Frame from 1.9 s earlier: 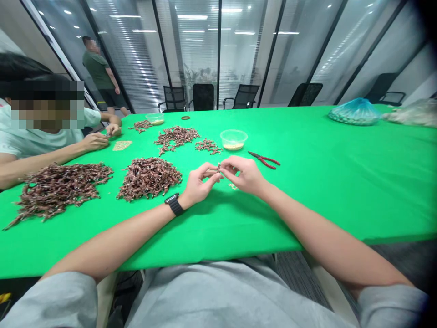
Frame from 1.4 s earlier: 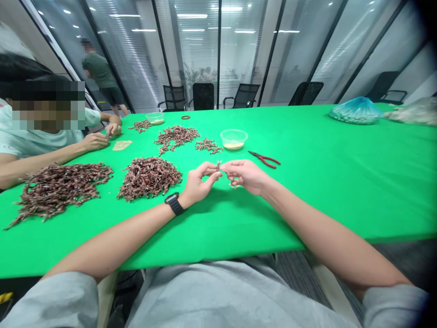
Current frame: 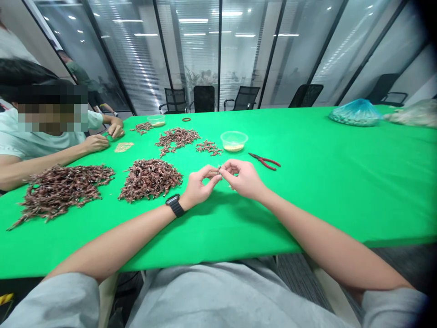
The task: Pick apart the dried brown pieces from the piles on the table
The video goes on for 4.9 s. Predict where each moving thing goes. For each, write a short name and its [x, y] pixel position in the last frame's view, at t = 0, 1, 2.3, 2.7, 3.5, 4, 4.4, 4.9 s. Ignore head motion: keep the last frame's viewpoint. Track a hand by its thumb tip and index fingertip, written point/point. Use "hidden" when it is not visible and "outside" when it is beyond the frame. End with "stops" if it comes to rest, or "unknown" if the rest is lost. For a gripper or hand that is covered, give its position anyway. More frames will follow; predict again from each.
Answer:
right hand: [219, 172]/[221, 175] [222, 175]/[220, 175] [222, 175]/[221, 179] [221, 177]/[224, 182] [222, 174]/[228, 182] stops

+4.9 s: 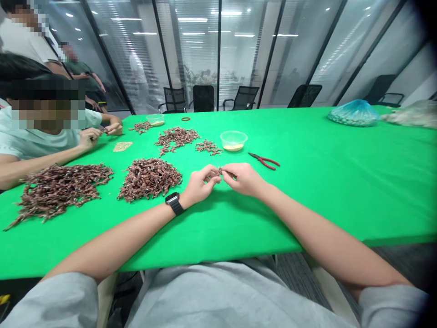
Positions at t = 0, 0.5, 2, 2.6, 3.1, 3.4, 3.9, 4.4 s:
left hand: [222, 178]/[220, 176] [221, 181]/[221, 178] [220, 177]/[219, 173] [219, 177]/[218, 172] [219, 179]/[219, 177] [213, 178]/[219, 179] [218, 176]/[219, 173] [218, 178]/[219, 176]
right hand: [223, 175]/[228, 182] [221, 180]/[229, 186] [219, 171]/[220, 173] [219, 171]/[223, 178] [221, 175]/[223, 181] [221, 177]/[224, 180] [222, 172]/[228, 181] [218, 178]/[230, 184]

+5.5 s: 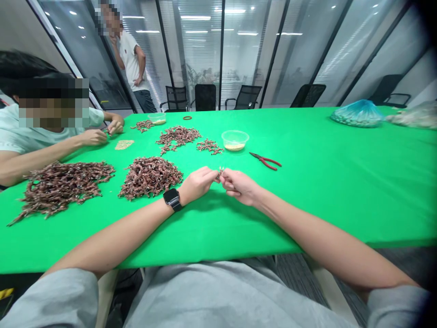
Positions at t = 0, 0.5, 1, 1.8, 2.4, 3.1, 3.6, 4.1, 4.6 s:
small brown piece with metal tip: [221, 172] [218, 168] [163, 154] [132, 167] [133, 168] [134, 167] stops
left hand: [214, 178]/[217, 181] [218, 175]/[219, 168] [167, 159]/[160, 153] [134, 169]/[129, 165] [138, 173]/[132, 172] [137, 170]/[133, 170] [137, 170]/[134, 168] [136, 168]/[132, 169] [136, 166]/[133, 168]
right hand: [221, 176]/[225, 182] [224, 167]/[226, 174] [222, 171]/[224, 177] stops

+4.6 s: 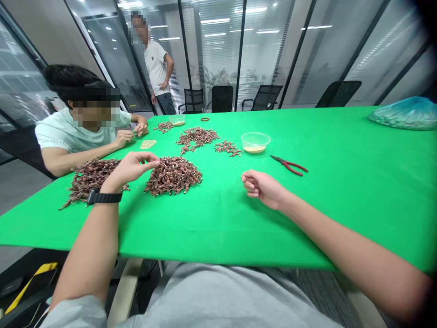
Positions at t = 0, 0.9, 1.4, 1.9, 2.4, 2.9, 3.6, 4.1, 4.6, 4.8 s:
small brown piece with metal tip: hidden hidden hidden hidden [245, 161] [237, 174] stops
left hand: [162, 164]/[158, 166] [152, 150]/[153, 157] [231, 167]/[228, 165] [236, 155]/[236, 154] [246, 163]/[244, 168] [243, 175]/[239, 179] [246, 177]/[242, 182] [250, 179]/[247, 179] stops
right hand: [242, 175]/[245, 181] [247, 170]/[248, 177] [256, 192]/[253, 180] [257, 196]/[253, 186] [259, 192]/[257, 192] [262, 189]/[256, 190] [257, 184]/[251, 182] [248, 177]/[246, 175] stops

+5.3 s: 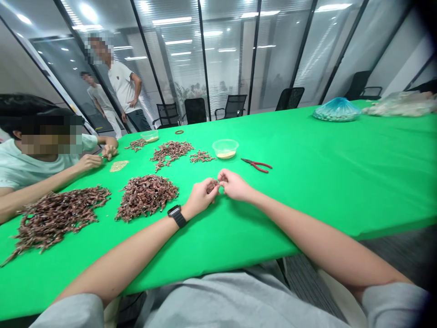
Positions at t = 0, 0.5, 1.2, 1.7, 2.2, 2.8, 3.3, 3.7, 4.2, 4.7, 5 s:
left hand: [221, 187]/[219, 190] [218, 184]/[216, 186] [218, 182]/[217, 184] [220, 182]/[218, 185] [219, 182]/[218, 185] [219, 183]/[219, 187] [218, 183]/[219, 187] [218, 183]/[218, 191] [217, 182]/[213, 193] [216, 180]/[214, 187] [215, 178]/[215, 184]

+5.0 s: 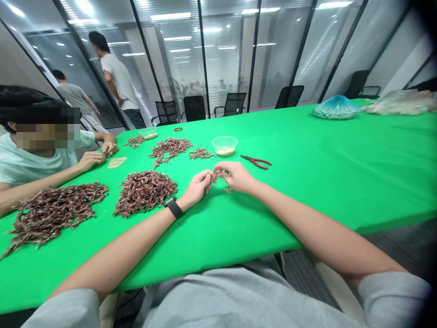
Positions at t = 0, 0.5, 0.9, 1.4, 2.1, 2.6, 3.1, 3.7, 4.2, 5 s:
right hand: [219, 174]/[213, 174] [222, 172]/[214, 172] [221, 174]/[217, 167] [231, 191]/[228, 192] [231, 186]/[225, 184] [224, 175]/[219, 172] [221, 175]/[219, 172] [220, 176]/[220, 177] [217, 178]/[218, 179] [216, 174]/[217, 176]

